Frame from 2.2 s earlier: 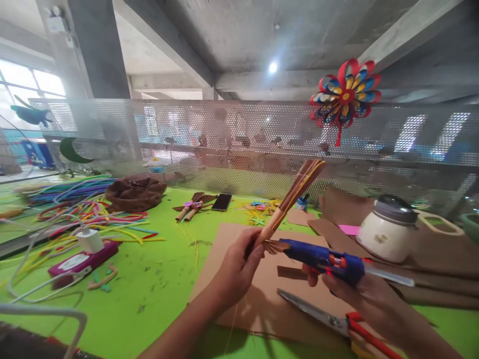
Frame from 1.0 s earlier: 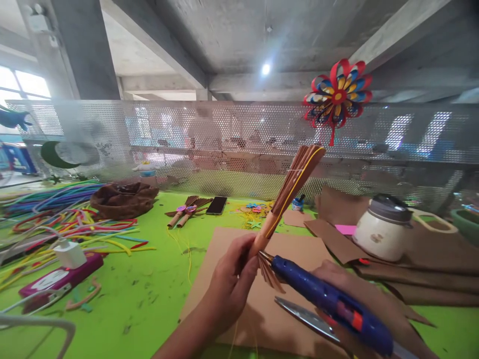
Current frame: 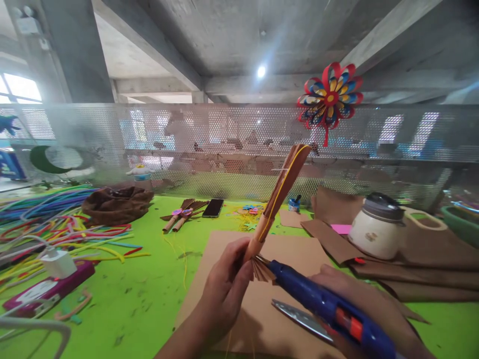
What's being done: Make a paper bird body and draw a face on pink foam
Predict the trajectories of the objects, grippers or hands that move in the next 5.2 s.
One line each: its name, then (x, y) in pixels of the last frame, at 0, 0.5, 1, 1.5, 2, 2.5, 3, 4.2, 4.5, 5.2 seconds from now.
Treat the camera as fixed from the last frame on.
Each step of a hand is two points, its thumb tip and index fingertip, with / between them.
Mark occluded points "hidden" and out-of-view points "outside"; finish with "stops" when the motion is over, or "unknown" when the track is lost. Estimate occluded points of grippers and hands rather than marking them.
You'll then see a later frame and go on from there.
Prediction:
brown paper bird body with fanned tail: (263, 225) (265, 228) (264, 227) (255, 214) (248, 213) (271, 223) (276, 232) (286, 240) stops
blue hot glue gun: (326, 309) (326, 312) (324, 311) (311, 246) (298, 242) (294, 252) stops
left hand: (250, 264)/(256, 244) (249, 266)/(255, 246) (249, 265)/(256, 246) (246, 259)/(252, 241) (246, 251)/(248, 235) (256, 265)/(260, 245) (264, 273)/(267, 248) (268, 279)/(276, 257) (269, 281)/(277, 257) (270, 283)/(276, 259)

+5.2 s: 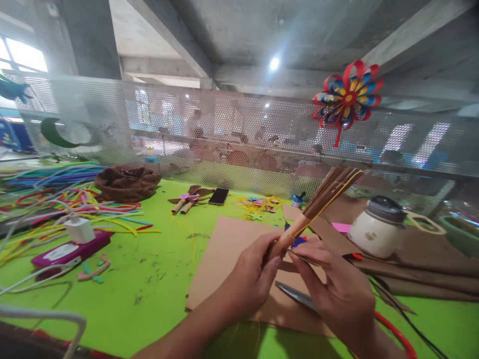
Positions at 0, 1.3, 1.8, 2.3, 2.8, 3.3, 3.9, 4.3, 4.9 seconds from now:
brown paper bird body with fanned tail: (299, 225) (300, 228) (298, 229) (290, 218) (286, 220) (278, 223) (282, 226) (292, 235) (298, 249)
left hand: (279, 261)/(287, 241) (282, 257)/(287, 243) (282, 256)/(288, 245) (281, 247)/(284, 248) (281, 248)/(278, 248) (271, 245)/(275, 242) (272, 251)/(280, 249) (279, 257)/(289, 259) (279, 255)/(287, 254)
right hand: (300, 260)/(294, 259) (295, 261)/(293, 262) (295, 258)/(290, 257) (300, 253)/(299, 248) (300, 253)/(297, 261) (294, 247)/(294, 258) (295, 248)/(294, 257) (309, 246)/(296, 244) (311, 238)/(303, 241)

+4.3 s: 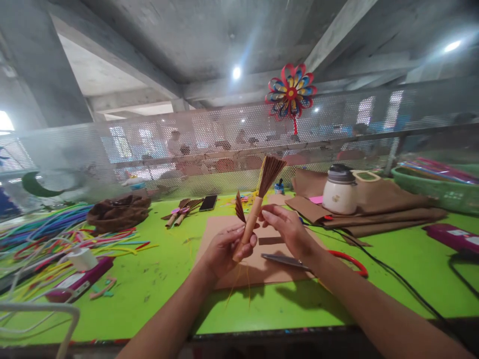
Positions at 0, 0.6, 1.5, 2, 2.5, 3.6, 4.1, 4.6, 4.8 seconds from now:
brown paper bird body with fanned tail: (254, 211) (262, 221) (261, 222) (262, 221) (263, 222) (231, 205) (236, 217) (233, 224) (233, 224)
small pleated brown paper piece: (271, 240) (271, 240) (271, 240) (271, 240) (271, 240) (271, 240) (271, 240) (266, 243) (262, 235)
left hand: (246, 230)/(257, 230) (248, 229)/(257, 228) (257, 232)/(257, 222) (254, 233)/(256, 221) (265, 245)/(267, 244) (241, 218)/(239, 226) (244, 225)/(240, 234) (232, 232)/(227, 230) (228, 230)/(222, 233)

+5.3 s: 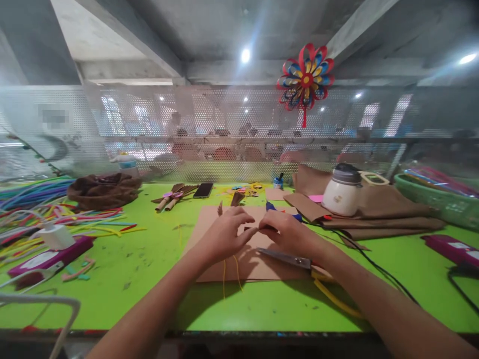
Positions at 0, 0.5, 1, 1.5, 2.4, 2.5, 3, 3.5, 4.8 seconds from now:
small pleated brown paper piece: (254, 229) (257, 229) (261, 223) (261, 227) (264, 214) (266, 213) (266, 210) (253, 204) (263, 212)
right hand: (263, 230)/(261, 235) (270, 225)/(271, 229) (271, 213)/(267, 221) (267, 224)/(264, 225) (269, 222)/(264, 197) (270, 220)/(267, 193) (275, 217)/(269, 193) (276, 214)/(271, 210) (310, 259)/(304, 251)

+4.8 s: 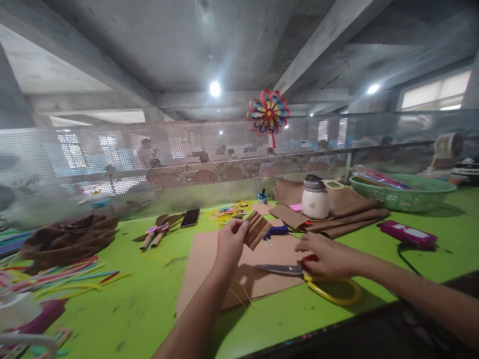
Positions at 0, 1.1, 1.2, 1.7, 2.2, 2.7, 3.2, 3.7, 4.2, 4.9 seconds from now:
scissors with red and yellow handles: (298, 270) (281, 251) (272, 252) (261, 248) (261, 249) (261, 249) (263, 253) (265, 254) (265, 250) (266, 250)
small pleated brown paper piece: (256, 229) (232, 215) (234, 215) (239, 217) (239, 217) (239, 218) (239, 217) (240, 218) (249, 222) (248, 223)
left hand: (252, 222)/(248, 228) (224, 211)/(225, 216) (225, 211)/(226, 215) (229, 213)/(229, 216) (229, 213)/(229, 217) (230, 214)/(230, 217) (230, 213)/(230, 218) (231, 213)/(232, 219) (240, 216)/(240, 221) (240, 216)/(239, 225)
right hand: (303, 264)/(297, 258) (279, 269)/(271, 254) (262, 265)/(264, 259) (249, 263)/(251, 253) (251, 262)/(252, 256) (251, 263)/(253, 257) (253, 263)/(254, 258) (255, 258)/(255, 258) (256, 255)/(254, 253) (257, 255)/(256, 254)

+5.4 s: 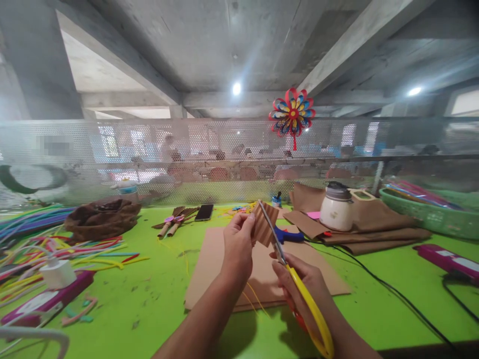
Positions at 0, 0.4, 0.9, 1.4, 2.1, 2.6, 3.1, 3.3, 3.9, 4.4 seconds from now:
scissors with red and yellow handles: (281, 254) (283, 254) (287, 254) (287, 254) (290, 255) (317, 249) (311, 279) stops
small pleated brown paper piece: (264, 223) (270, 228) (277, 229) (277, 229) (277, 232) (251, 219) (259, 227) (265, 233) (266, 234) (273, 241)
left hand: (257, 216)/(254, 225) (262, 219)/(260, 227) (269, 223)/(267, 232) (269, 224)/(268, 233) (272, 224)/(269, 235) (248, 210)/(247, 215) (259, 216)/(254, 221) (265, 224)/(260, 232) (262, 223)/(264, 228) (270, 232)/(273, 244)
right hand: (272, 260)/(269, 259) (273, 259)/(273, 264) (276, 260)/(282, 280) (274, 261)/(280, 277) (277, 259)/(282, 268) (318, 265)/(312, 251) (326, 279)/(313, 271) (313, 257)/(309, 255) (322, 243)/(316, 246) (322, 265)/(328, 270)

